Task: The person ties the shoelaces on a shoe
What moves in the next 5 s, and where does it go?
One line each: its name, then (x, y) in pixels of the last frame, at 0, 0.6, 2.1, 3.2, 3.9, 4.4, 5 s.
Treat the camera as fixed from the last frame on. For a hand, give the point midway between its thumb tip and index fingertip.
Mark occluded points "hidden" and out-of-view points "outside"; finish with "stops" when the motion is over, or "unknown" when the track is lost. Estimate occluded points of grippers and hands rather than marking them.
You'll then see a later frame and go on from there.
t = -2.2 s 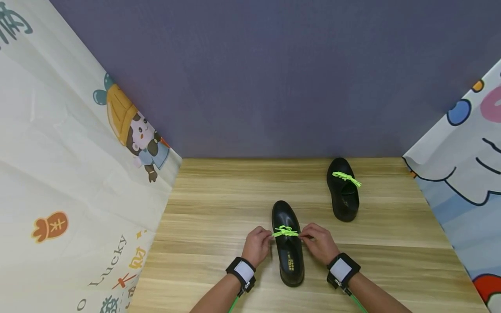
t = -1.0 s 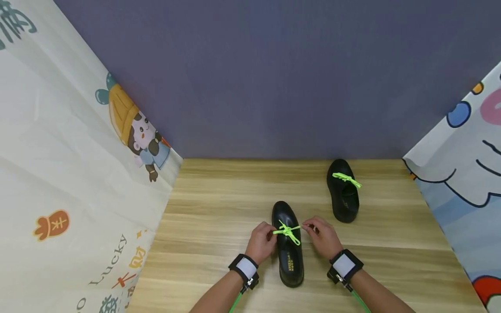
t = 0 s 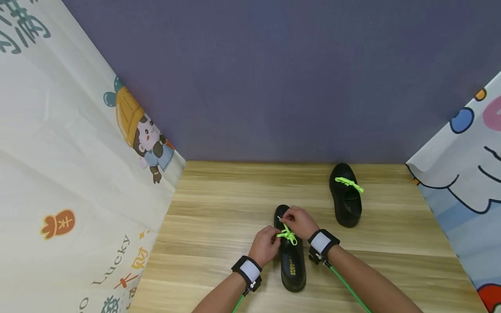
left hand: (283, 238) (283, 237) (280, 241) (277, 241) (273, 241) (280, 244) (284, 238)
right hand: (285, 223) (300, 243) (299, 244) (303, 245) (307, 247) (302, 237) (297, 242)

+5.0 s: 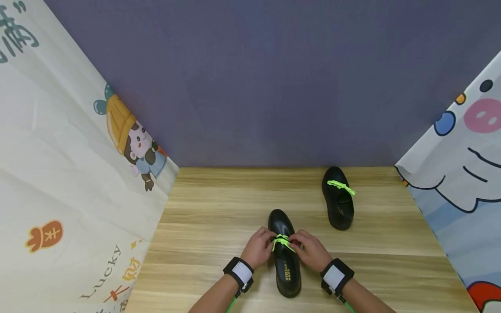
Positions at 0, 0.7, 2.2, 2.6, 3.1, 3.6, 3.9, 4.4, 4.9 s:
black leather shoe: (285, 253) (285, 253) (285, 253) (285, 253) (285, 253) (284, 253) (285, 253) (296, 257) (311, 260)
neon green shoelace: (283, 241) (283, 241) (283, 239) (282, 239) (283, 240) (280, 237) (280, 238) (291, 243) (308, 244)
left hand: (278, 241) (278, 243) (275, 234) (280, 245) (273, 239) (258, 234) (257, 235) (257, 234) (250, 231)
right hand: (291, 246) (292, 247) (291, 249) (294, 247) (289, 240) (272, 246) (273, 249) (286, 254) (304, 256)

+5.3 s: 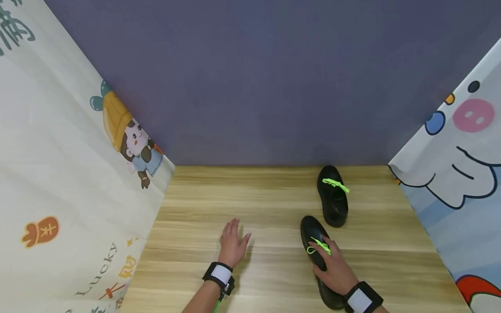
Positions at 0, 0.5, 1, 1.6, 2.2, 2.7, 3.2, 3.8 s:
black leather shoe: (323, 262) (345, 271) (365, 268) (367, 233) (358, 218) (355, 210) stops
neon green shoelace: (320, 246) (345, 256) (363, 251) (362, 217) (351, 204) (351, 196) (349, 195) (355, 197)
left hand: (246, 229) (249, 228) (249, 225) (246, 224) (242, 221) (242, 219) (246, 219) (249, 219)
right hand: (315, 257) (340, 269) (360, 261) (364, 223) (353, 208) (354, 200) (343, 206) (334, 223)

